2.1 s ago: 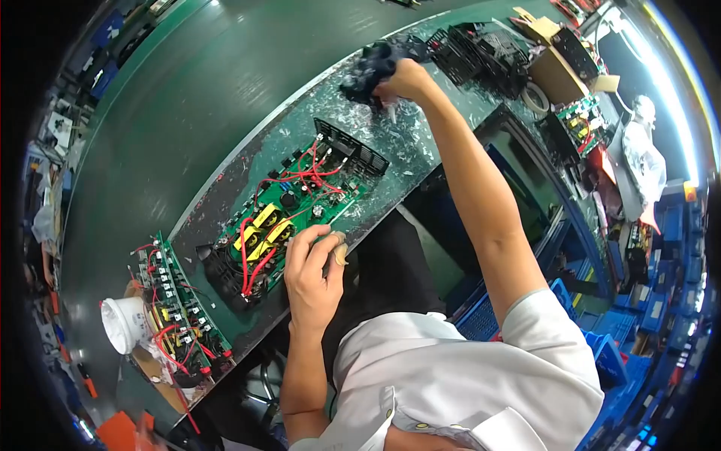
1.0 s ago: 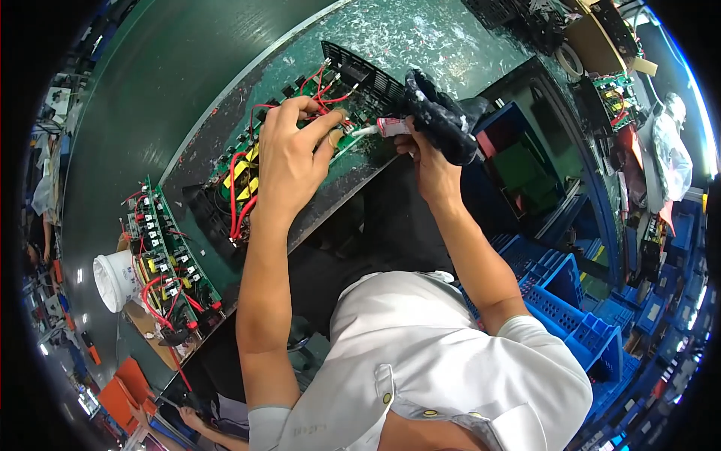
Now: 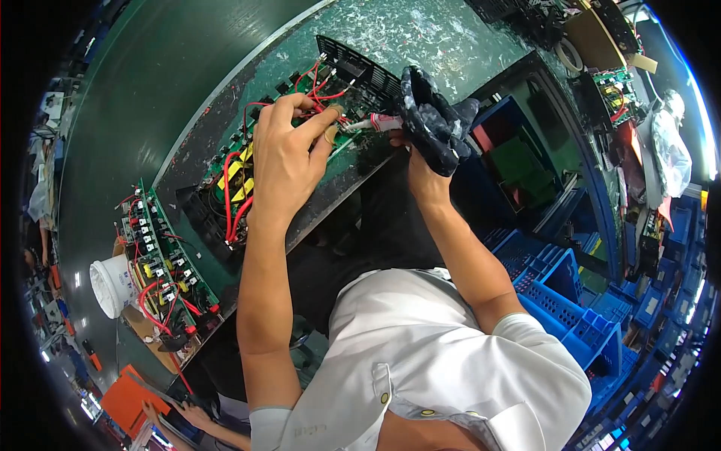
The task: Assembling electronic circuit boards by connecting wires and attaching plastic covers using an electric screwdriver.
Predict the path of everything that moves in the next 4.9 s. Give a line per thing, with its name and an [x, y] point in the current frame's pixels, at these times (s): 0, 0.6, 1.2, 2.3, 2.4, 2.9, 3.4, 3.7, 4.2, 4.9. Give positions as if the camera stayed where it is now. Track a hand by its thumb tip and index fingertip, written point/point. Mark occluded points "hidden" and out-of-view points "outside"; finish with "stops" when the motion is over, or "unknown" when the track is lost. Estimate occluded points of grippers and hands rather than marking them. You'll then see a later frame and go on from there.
glue tube wrapped in dark cloth: [431, 121] [429, 122] [499, 19] [425, 16] stops
green circuit board with black end panel: [281, 151] [278, 154] [282, 148] [163, 84] [167, 70] [140, 131] [121, 157] stops
green circuit board with red wires: hidden hidden hidden outside outside outside outside outside [231, 95] [285, 163]
left hand: [329, 133]/[334, 112] [326, 136]/[330, 110] [214, 208]/[167, 190] [119, 122]/[113, 130] [121, 113]/[116, 125] [103, 159]/[94, 166] outside outside [177, 207]/[176, 187] [278, 314]/[263, 269]
right hand: [412, 127]/[401, 116] [409, 126]/[401, 117] [487, 31]/[479, 37] [418, 79]/[413, 69] [428, 79]/[423, 70] [393, 82]/[391, 73] [391, 85]/[390, 73] [392, 78]/[391, 69] [397, 19]/[359, 35] [340, 140]/[340, 97]

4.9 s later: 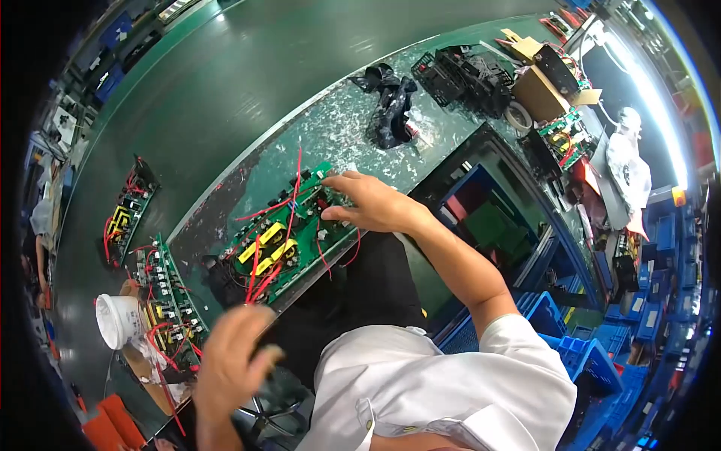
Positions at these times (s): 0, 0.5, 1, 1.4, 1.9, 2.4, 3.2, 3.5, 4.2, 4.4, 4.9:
green circuit board with red wires: [282, 237] [276, 237] [273, 250] stops
black slotted plastic cover: [435, 79] [435, 79] [443, 76] [437, 75] [436, 72] [418, 96] [332, 202] [365, 178] [358, 177] [357, 174] [339, 189]
left hand: [276, 355]/[265, 316] [265, 286]/[254, 274] [332, 329]/[323, 322] [333, 330]/[326, 321] [342, 323]/[341, 308] [341, 290]/[312, 244] [336, 274]/[325, 247] [281, 235]/[263, 207] [266, 266]/[252, 255] [278, 269]/[265, 258] [288, 256]/[269, 243]
right hand: [324, 220]/[323, 184] [327, 211]/[314, 184] [451, 84]/[464, 68] [447, 81]/[460, 64] [442, 78]/[455, 74] [436, 116]/[434, 110] [344, 210]/[323, 203] [372, 171]/[353, 167] [366, 169]/[342, 171] [364, 170]/[344, 168] [346, 188]/[323, 180]

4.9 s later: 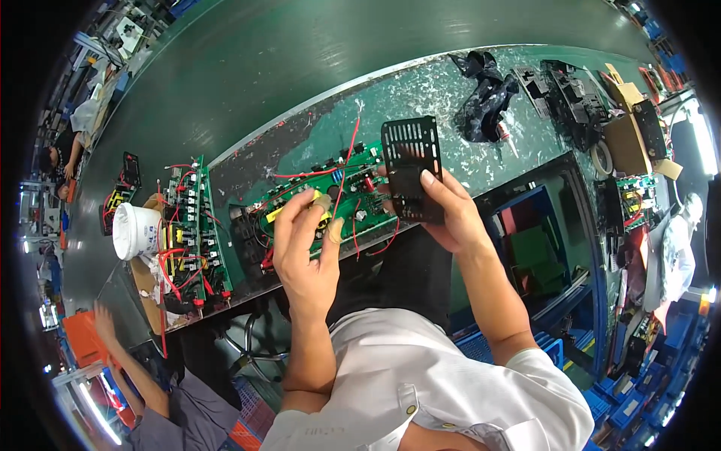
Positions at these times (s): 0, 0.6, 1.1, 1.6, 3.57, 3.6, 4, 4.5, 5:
black slotted plastic cover: [412, 169] [438, 164] [418, 209] [435, 154] [402, 135] [401, 136] [397, 134] [405, 136] [409, 138]
left hand: [338, 223]/[322, 203] [261, 190]/[242, 163] [390, 194]/[420, 164] [373, 129]/[373, 118] [316, 145]/[321, 134] [329, 140]/[333, 128] [371, 158]/[373, 147] [381, 162]/[382, 152] [350, 225]/[357, 211]
right hand: [424, 173]/[399, 155] [441, 187]/[423, 129] [453, 198]/[404, 192] [438, 145]/[423, 129] [397, 136]/[395, 121] [396, 136]/[395, 121] [391, 136]/[387, 123] [394, 144]/[398, 121] [423, 169]/[430, 145]

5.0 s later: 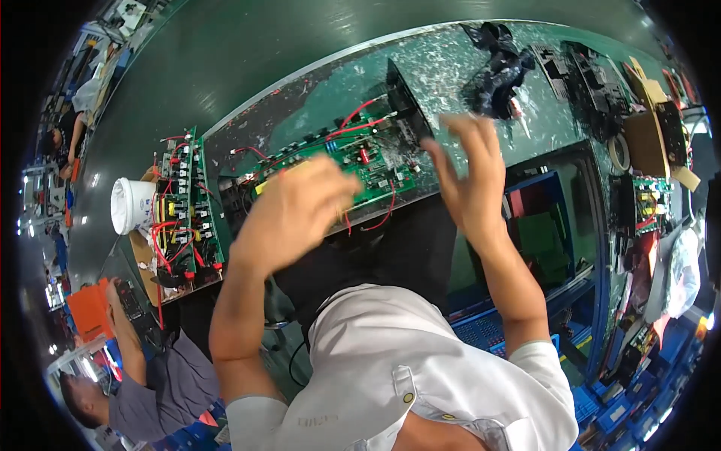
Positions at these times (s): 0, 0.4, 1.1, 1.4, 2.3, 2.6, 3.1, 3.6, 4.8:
black slotted plastic cover: [409, 107] [409, 107] [409, 107] [409, 107] [409, 107] [409, 107] [409, 107] [406, 125] [403, 130]
left hand: [346, 203]/[354, 188] [379, 256]/[389, 242] [341, 206]/[338, 192] [400, 177]/[398, 130] [397, 165]/[402, 152] [389, 173]/[394, 161] [376, 159]/[379, 143] [364, 126]/[364, 116] [373, 129]/[372, 119]
right hand: [429, 145]/[438, 118] [416, 232]/[404, 224] [419, 212]/[418, 204] [404, 153]/[396, 144] [423, 176]/[421, 180] [410, 168]/[412, 174] [399, 152]/[404, 143] [405, 144]/[397, 104] [404, 149]/[398, 108]

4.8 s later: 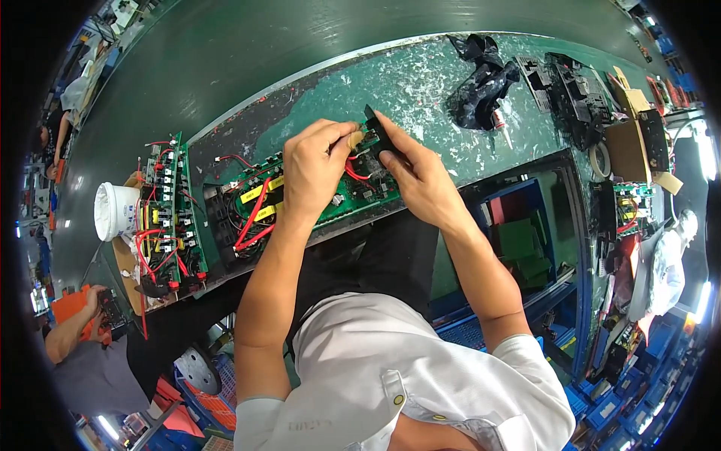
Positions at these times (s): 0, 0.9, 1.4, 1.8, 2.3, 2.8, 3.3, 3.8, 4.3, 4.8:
black slotted plastic cover: [383, 138] [373, 129] [373, 129] [379, 136] [382, 134] [384, 136] [388, 141] [365, 149] [332, 164] [332, 164]
left hand: [353, 136]/[353, 126] [355, 152]/[352, 102] [362, 155]/[362, 139] [346, 137]/[345, 125] [349, 138]/[348, 126] [354, 137]/[353, 126] [360, 135]/[360, 123] [356, 134]/[357, 126] [231, 185]/[223, 167] [217, 200]/[206, 187]
right hand: [383, 157]/[378, 117] [372, 149]/[379, 140] [374, 146]/[377, 134] [377, 153]/[372, 113] [381, 151]/[374, 116] [381, 154]/[378, 111] [385, 147]/[386, 118] [380, 153]/[377, 121] [407, 136]/[411, 100] [422, 130]/[429, 98]

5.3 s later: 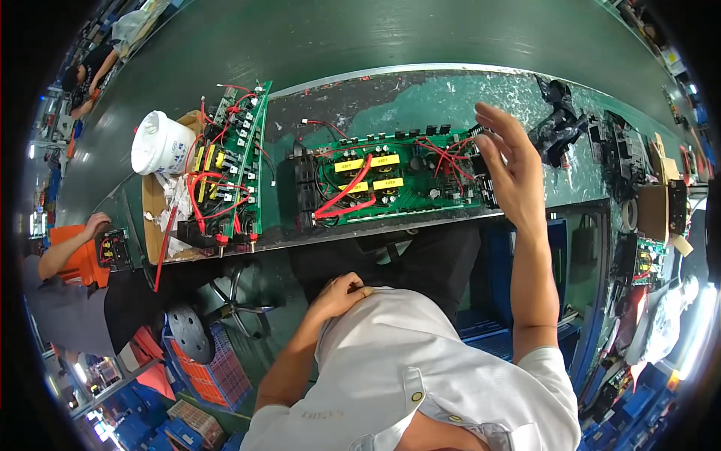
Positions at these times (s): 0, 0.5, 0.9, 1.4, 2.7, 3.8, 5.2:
left hand: [368, 291]/[359, 288] [383, 285]/[377, 278] [408, 307]/[411, 290] [364, 140]/[356, 114] [376, 150]/[359, 104] [352, 88]/[354, 84] [410, 164]/[419, 151]
right hand: [480, 139]/[479, 108] [436, 151]/[427, 125] [437, 147]/[432, 129] [382, 136]/[374, 122] [386, 127]/[375, 116] [323, 292]/[317, 231] [467, 198]/[463, 180]

